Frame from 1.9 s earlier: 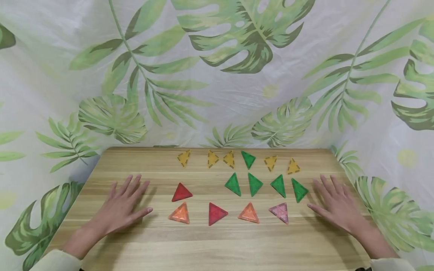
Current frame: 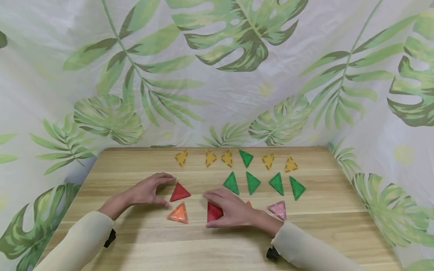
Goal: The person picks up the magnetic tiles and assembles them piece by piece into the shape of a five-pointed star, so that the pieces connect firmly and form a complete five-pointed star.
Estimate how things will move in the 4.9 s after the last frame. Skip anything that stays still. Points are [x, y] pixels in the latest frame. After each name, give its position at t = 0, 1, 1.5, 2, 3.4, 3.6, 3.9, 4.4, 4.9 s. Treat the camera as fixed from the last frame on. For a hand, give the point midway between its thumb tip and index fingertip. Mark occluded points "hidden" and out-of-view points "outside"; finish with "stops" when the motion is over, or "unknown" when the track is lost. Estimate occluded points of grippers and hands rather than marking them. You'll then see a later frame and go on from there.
orange triangular magnetic tile: [179, 215] [179, 215] [181, 216] [189, 205] [189, 194] stops
left hand: [167, 191] [170, 191] [169, 192] [166, 194] [168, 196] [169, 196] [173, 196] stops
right hand: [198, 208] [176, 212] [177, 215] [186, 204] [185, 195] [185, 194] [190, 197] [203, 210] [205, 210]

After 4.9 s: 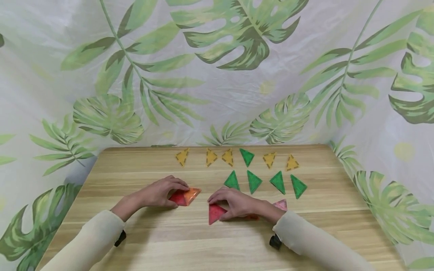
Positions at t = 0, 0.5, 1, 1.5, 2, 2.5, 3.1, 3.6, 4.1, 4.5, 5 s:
red triangular magnetic tile: [179, 199] [179, 199] [180, 199] [180, 199] [180, 200] [180, 199] [179, 202] [178, 207] [179, 208] [180, 211] [181, 212]
red triangular magnetic tile: [216, 213] [212, 212] [205, 204] [201, 201] [199, 200] [200, 200] [200, 196] [200, 195] [201, 196] [198, 194] [196, 193]
orange triangular magnetic tile: [252, 217] [252, 217] [252, 217] [252, 217] [252, 217] [252, 217] [252, 217] [252, 215] [252, 214] [247, 210] [237, 203]
right hand: [206, 210] [203, 208] [197, 201] [193, 198] [192, 197] [206, 197] [233, 207] [241, 212] [242, 213] [237, 210] [223, 201]

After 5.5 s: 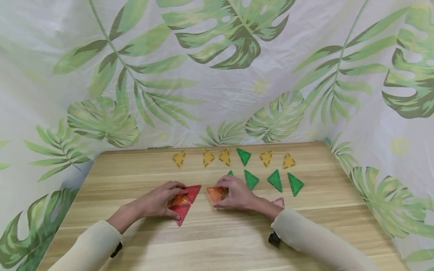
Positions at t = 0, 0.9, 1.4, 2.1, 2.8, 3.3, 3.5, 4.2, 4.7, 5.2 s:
red triangular magnetic tile: [180, 214] [190, 217] [194, 216] stops
orange triangular magnetic tile: [216, 195] [207, 192] [205, 192] stops
pink triangular magnetic tile: [279, 202] [279, 202] [279, 202] [279, 202] [279, 202] [279, 202] [273, 204] [272, 204] [255, 204] [237, 204]
left hand: [177, 203] [181, 204] [182, 204] [186, 203] stops
right hand: [206, 196] [197, 193] [196, 192] [211, 196] [245, 199] [265, 205] [268, 208] [268, 208] [251, 208] [234, 208]

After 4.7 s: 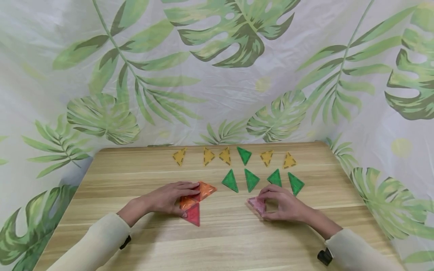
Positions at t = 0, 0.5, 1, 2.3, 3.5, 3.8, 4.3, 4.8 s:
red triangular magnetic tile: [193, 215] [193, 215] [193, 214] [193, 214] [162, 214] [149, 216] [131, 219] [119, 222]
orange triangular magnetic tile: [187, 203] [187, 203] [186, 203] [186, 203] [157, 204] [145, 205] [127, 208] [115, 210]
red triangular magnetic tile: [195, 196] [195, 196] [195, 196] [195, 195] [165, 193] [152, 194] [136, 196] [125, 198]
orange triangular magnetic tile: [206, 190] [205, 191] [206, 190] [205, 189] [174, 190] [162, 191] [146, 193] [135, 194]
pink triangular magnetic tile: [258, 205] [240, 205] [221, 208] [205, 213] [174, 213] [162, 214] [145, 217] [133, 219]
left hand: [186, 202] [186, 202] [186, 202] [185, 202] [155, 202] [142, 204] [125, 206] [113, 207]
right hand: [252, 207] [234, 207] [214, 210] [199, 206] [170, 203] [159, 204] [143, 205] [133, 207]

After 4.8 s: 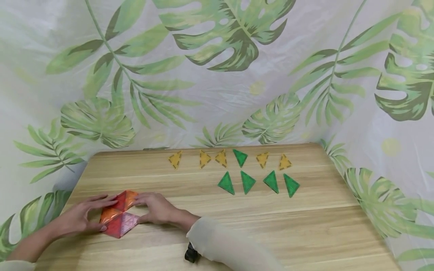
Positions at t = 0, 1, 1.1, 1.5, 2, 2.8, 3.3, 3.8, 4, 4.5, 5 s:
yellow triangular magnetic tile: [175, 160] [175, 160] [175, 160] [175, 160] [175, 160] [175, 160] [176, 160] [176, 161] [176, 161] [174, 168] [171, 179]
yellow triangular magnetic tile: [204, 159] [204, 159] [204, 159] [204, 159] [204, 159] [204, 159] [203, 159] [204, 160] [204, 160] [198, 167] [191, 178]
left hand: [108, 212] [132, 194] [135, 192] [149, 176] [161, 165] [168, 162] [169, 162] [169, 163] [169, 164] [168, 171] [164, 182]
right hand: [128, 211] [172, 182] [178, 178] [194, 165] [197, 161] [193, 161] [193, 161] [193, 162] [194, 162] [188, 168] [182, 179]

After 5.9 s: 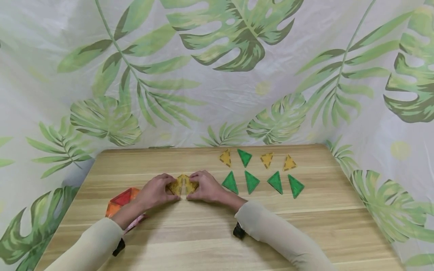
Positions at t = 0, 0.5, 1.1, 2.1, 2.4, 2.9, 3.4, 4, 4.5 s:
green triangular magnetic tile: [230, 182] [230, 182] [230, 182] [230, 182] [229, 182] [230, 182] [230, 183] [224, 182] [213, 184]
green triangular magnetic tile: [251, 182] [251, 182] [251, 182] [251, 182] [249, 181] [249, 182] [249, 181] [245, 181] [231, 183]
left hand: [171, 188] [171, 189] [175, 185] [218, 180] [224, 182] [226, 183] [227, 184] [221, 183] [211, 186]
right hand: [181, 188] [180, 187] [187, 185] [234, 178] [241, 180] [241, 185] [240, 185] [236, 185] [224, 187]

